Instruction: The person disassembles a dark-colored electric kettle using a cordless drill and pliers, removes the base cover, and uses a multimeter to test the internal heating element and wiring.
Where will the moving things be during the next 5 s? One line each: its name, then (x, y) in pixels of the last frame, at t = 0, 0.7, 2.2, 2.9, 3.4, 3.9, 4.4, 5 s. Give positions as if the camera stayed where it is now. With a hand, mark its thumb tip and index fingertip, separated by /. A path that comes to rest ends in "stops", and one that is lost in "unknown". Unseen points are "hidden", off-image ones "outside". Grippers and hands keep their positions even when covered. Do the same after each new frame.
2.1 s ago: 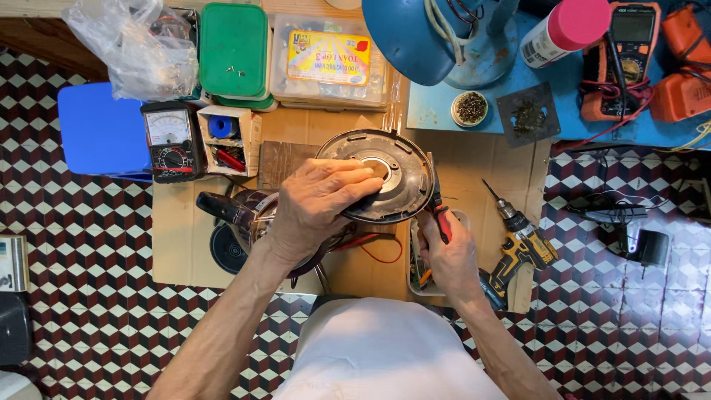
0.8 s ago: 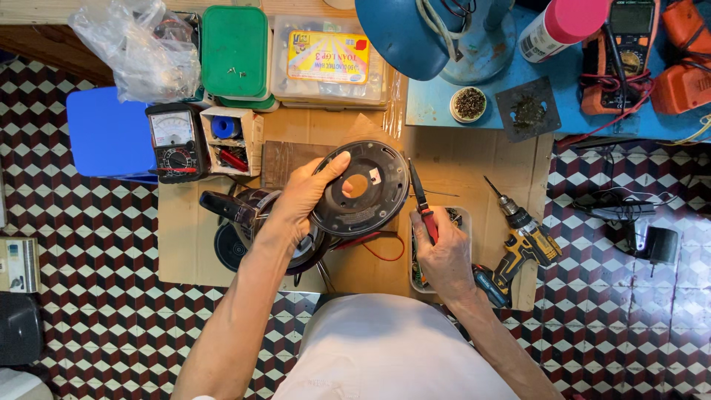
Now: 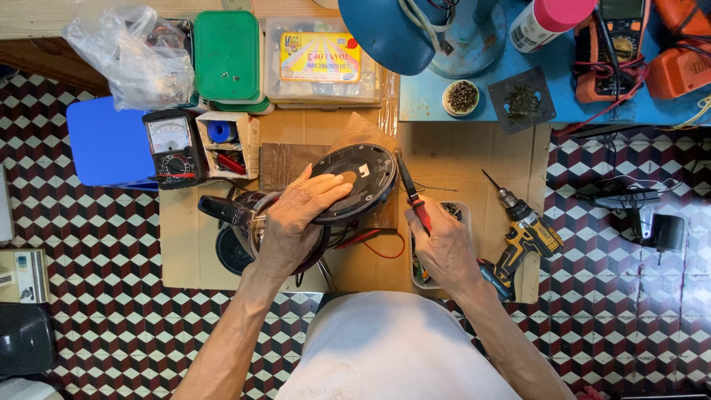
round black kettle base cover: (349, 183) (341, 200) (362, 195) (351, 196) (342, 202) (343, 206) (338, 204) (335, 204)
red-handled needle-nose pliers: (413, 200) (404, 216) (421, 210) (417, 211) stops
left hand: (337, 209)/(348, 184) (339, 222)/(344, 195) (355, 261)/(334, 195) (344, 212)/(338, 199) (316, 180)/(330, 179) (321, 188)/(328, 183) (316, 186)/(322, 180) (316, 192)/(320, 183)
right hand: (410, 214)/(414, 207) (397, 226)/(405, 222) (409, 217)/(417, 221) (404, 219)/(414, 224) (405, 222)/(411, 219) (407, 228)/(409, 199) (415, 231)/(413, 190) (406, 231)/(411, 203)

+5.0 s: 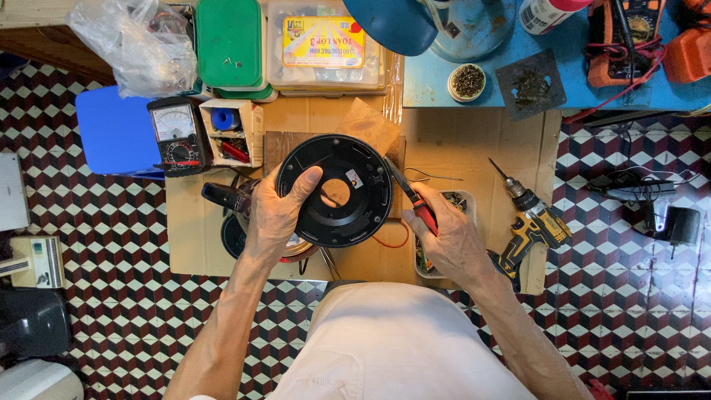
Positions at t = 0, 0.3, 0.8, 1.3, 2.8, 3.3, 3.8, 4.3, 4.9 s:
round black kettle base cover: (334, 190) (341, 190) (344, 190) (348, 187) (368, 183) (356, 132) (338, 131) (343, 133) (315, 114)
red-handled needle-nose pliers: (416, 200) (416, 198) (415, 194) (417, 192) (431, 186) (422, 173) (543, 238) (460, 203) (408, 183)
left hand: (314, 177)/(319, 169) (322, 176)/(324, 169) (327, 174)/(327, 169) (324, 166)/(334, 166) (330, 202)/(311, 153) (375, 151)/(380, 141) (341, 146)/(349, 137) (336, 146)/(350, 140) (330, 142)/(343, 135)
right hand: (407, 218)/(413, 189) (411, 213)/(408, 181) (410, 203)/(412, 188) (403, 200)/(418, 210) (414, 189)/(420, 192) (408, 175)/(414, 181) (462, 224)/(443, 234) (420, 210)/(405, 222) (395, 199)/(395, 205)

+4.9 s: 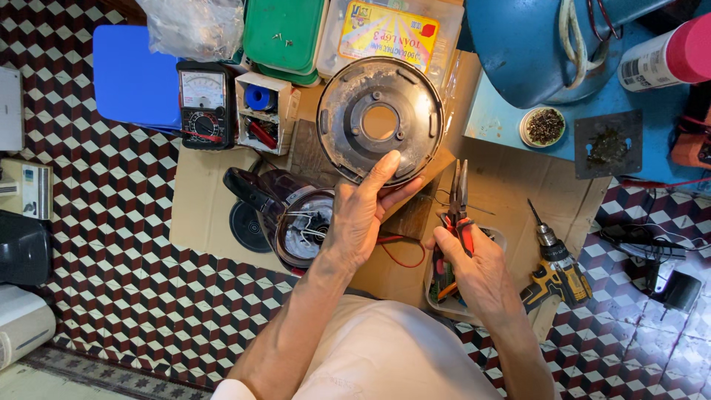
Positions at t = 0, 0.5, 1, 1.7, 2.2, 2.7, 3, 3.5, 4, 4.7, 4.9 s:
round black kettle base cover: (380, 122) (380, 126) (380, 133) (380, 135) (380, 148) (376, 135) (394, 138) (418, 153) (390, 135) (373, 139) (374, 135)
red-handled needle-nose pliers: (458, 217) (450, 225) (448, 227) (446, 227) (444, 226) (444, 225) (439, 224) (440, 223) (447, 223) (439, 219) (439, 220)
left hand: (391, 160)/(404, 151) (396, 167)/(399, 148) (393, 172)/(397, 151) (392, 175)/(398, 158) (383, 173)/(391, 164) (389, 174)/(396, 159) (401, 180)/(404, 167) (409, 190)/(409, 173) (399, 175)/(401, 156) (380, 167)/(387, 157) (382, 168)/(388, 156)
right hand: (441, 232)/(435, 235) (435, 240)/(431, 244) (434, 246)/(430, 256) (431, 244)/(427, 254) (430, 244)/(425, 251) (432, 244)/(425, 246) (431, 243)/(418, 235) (436, 239)/(420, 239) (442, 234)/(424, 243) (429, 236)/(421, 235) (430, 234)/(423, 240)

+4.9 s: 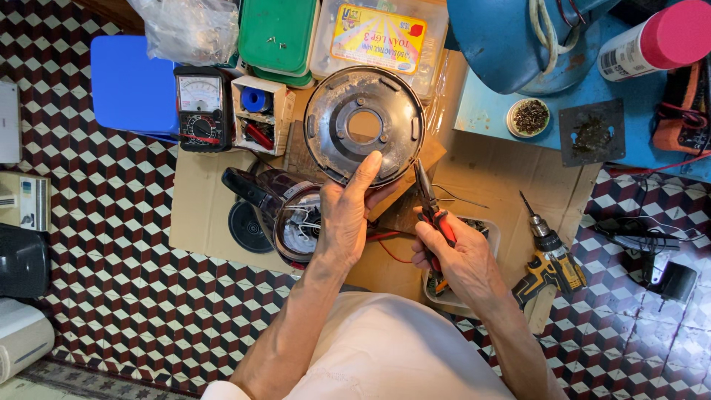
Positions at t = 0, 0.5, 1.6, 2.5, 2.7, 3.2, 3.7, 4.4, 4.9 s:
round black kettle base cover: (364, 127) (370, 127) (384, 299) (396, 252) (390, 251) (399, 244) stops
red-handled needle-nose pliers: (431, 211) (435, 214) (405, 230) hidden hidden hidden hidden hidden hidden
dark purple electric kettle: (290, 213) (290, 213) (290, 213) (290, 213) (297, 216) (230, 196) (235, 139) (214, 184) (274, 190)
left hand: (373, 160)/(380, 150) (379, 164)/(383, 152) (374, 291)/(380, 291) (226, 211)/(204, 190) (238, 195)/(231, 167) (190, 184)/(196, 165) (227, 89)/(254, 80) (151, 188)/(140, 165) (216, 237)/(199, 218)
right hand: (423, 225)/(416, 231) (427, 226)/(418, 237) (433, 237)/(418, 239) (424, 244)/(446, 221) (406, 255)/(428, 235) (380, 273)/(399, 256) (376, 277)/(393, 260) (334, 227)/(330, 210) (320, 216)/(303, 187)

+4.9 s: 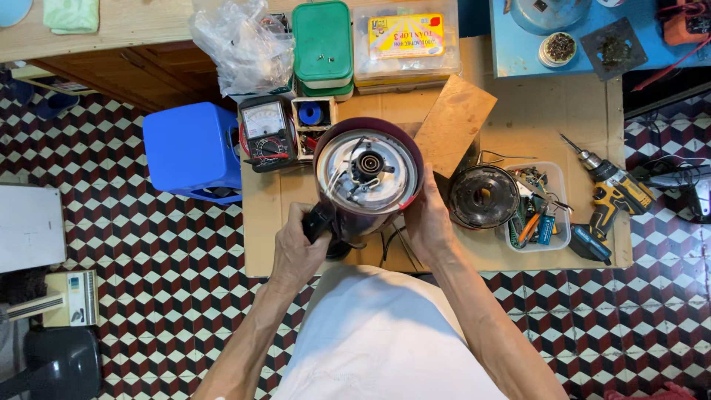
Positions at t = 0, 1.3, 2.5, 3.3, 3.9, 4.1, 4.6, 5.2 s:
dark purple electric kettle: (366, 178) (359, 160) (371, 150) (376, 148) (372, 148) (372, 148) (372, 148) (374, 141)
red test probe: (436, 218) (436, 218) (436, 218) (436, 218) (436, 218) (436, 218) (447, 214) (435, 239)
left hand: (327, 229)/(312, 212) (309, 168)/(313, 147) (348, 189)/(332, 181) (366, 211)/(337, 177) (356, 246)/(351, 240) (386, 266)/(371, 251) (358, 239)/(328, 212) (367, 191)/(353, 186)
right hand: (431, 168)/(403, 157) (399, 209)/(396, 197) (456, 244)/(447, 238) (438, 254)/(435, 250) (406, 261)/(417, 256) (434, 263)/(439, 257) (428, 232)/(434, 229) (439, 239)/(435, 243)

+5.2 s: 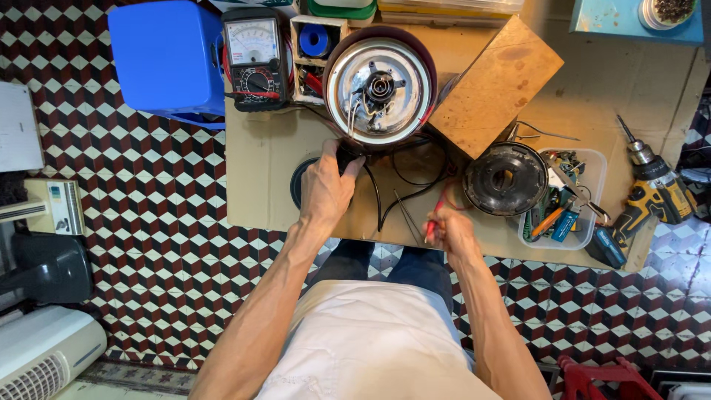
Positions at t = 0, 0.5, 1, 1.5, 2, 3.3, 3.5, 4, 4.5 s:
dark purple electric kettle: (379, 91) (371, 93) (376, 82) (374, 95) (380, 101) (368, 119) stops
red test probe: (432, 224) (621, 302) (566, 240) (527, 196) (434, 184) (476, 285) (508, 259) (482, 227) (411, 237)
black test probe: hidden hidden hidden hidden hidden (401, 219) (380, 228) (238, 218) (283, 158)
black analog multimeter: (256, 60) (256, 60) (235, 76) (248, 72) stops
left hand: (361, 158)/(344, 148) (355, 160)/(335, 151) (353, 157)/(339, 138) (347, 160)/(337, 143) (351, 163)/(338, 147) (414, 218)/(423, 221) (356, 240)/(366, 246) (253, 213)/(278, 219) (284, 172)/(286, 150)
right hand: (436, 215)/(431, 218) (622, 300)/(591, 270) outside (516, 193)/(518, 194) (435, 205)/(444, 195) (462, 289)/(460, 288) (490, 266)/(489, 273) (472, 225)/(456, 217) (416, 235)/(421, 199)

